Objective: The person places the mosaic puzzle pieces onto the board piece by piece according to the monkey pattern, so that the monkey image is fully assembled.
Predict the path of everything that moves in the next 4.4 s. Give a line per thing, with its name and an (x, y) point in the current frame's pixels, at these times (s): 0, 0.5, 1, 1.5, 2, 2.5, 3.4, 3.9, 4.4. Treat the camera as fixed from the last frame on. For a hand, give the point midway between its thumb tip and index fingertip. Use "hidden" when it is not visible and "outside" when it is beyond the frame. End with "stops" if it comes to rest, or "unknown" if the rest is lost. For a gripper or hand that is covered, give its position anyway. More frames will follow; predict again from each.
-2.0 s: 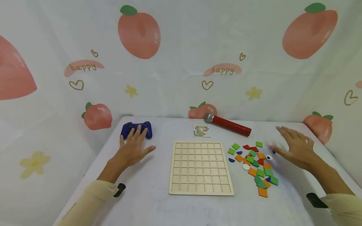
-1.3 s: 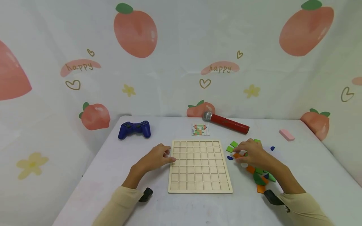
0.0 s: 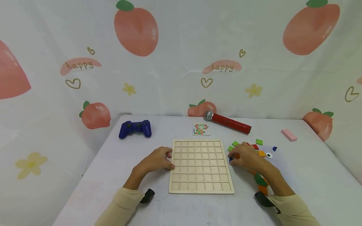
blue semicircle piece: (231, 159) (229, 157) (220, 155) stops
right hand: (228, 162) (226, 160) (217, 158) (216, 156) (216, 157) (218, 154) (252, 151) (262, 154) (264, 155)

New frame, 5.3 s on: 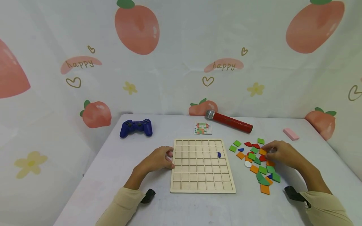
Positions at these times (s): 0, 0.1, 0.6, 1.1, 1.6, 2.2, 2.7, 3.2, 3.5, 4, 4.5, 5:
orange square piece: (262, 152) (262, 152) (243, 150) (222, 151) (215, 154) stops
right hand: (264, 155) (263, 154) (241, 152) (221, 153) (214, 155) (213, 156) (213, 156) (228, 148) (242, 144) (255, 147) (258, 149) (259, 149)

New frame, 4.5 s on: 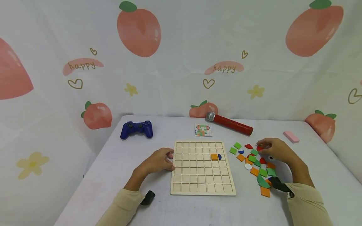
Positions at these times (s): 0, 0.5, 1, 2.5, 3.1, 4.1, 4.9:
red quarter-circle piece: (260, 148) (260, 150) (261, 149) (215, 149) stops
right hand: (258, 151) (259, 151) (261, 152) (212, 152) (210, 152) (229, 149) (259, 160)

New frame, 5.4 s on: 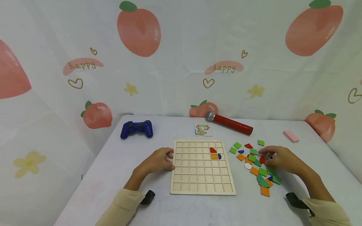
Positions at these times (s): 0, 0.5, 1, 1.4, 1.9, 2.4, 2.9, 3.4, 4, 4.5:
red quarter-circle piece: (262, 160) (262, 160) (264, 160) (264, 160) (266, 159) (258, 157) (237, 157) (221, 160) (215, 161) (214, 163)
right hand: (261, 160) (260, 160) (264, 162) (262, 162) (263, 162) (254, 161) (233, 160) (217, 162) (212, 165) (214, 164)

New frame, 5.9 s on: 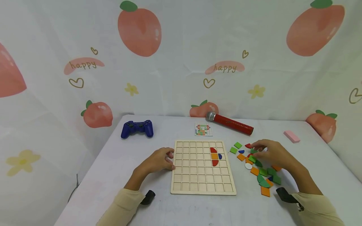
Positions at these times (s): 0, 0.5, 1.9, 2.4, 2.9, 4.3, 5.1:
green square piece: (253, 151) (254, 151) (240, 153) (224, 158) (211, 162) (208, 163) (208, 163)
right hand: (251, 153) (255, 154) (240, 156) (224, 160) (211, 164) (223, 159) (259, 154)

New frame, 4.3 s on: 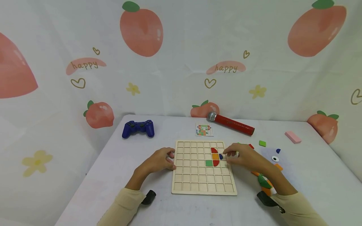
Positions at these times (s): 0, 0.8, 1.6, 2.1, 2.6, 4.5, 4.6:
white round eye piece: (275, 159) (275, 159) (275, 159) (275, 157) (267, 155) (210, 155) (209, 155)
right hand: (224, 159) (260, 154) (274, 158) (275, 159) (266, 157) (208, 157) (207, 157)

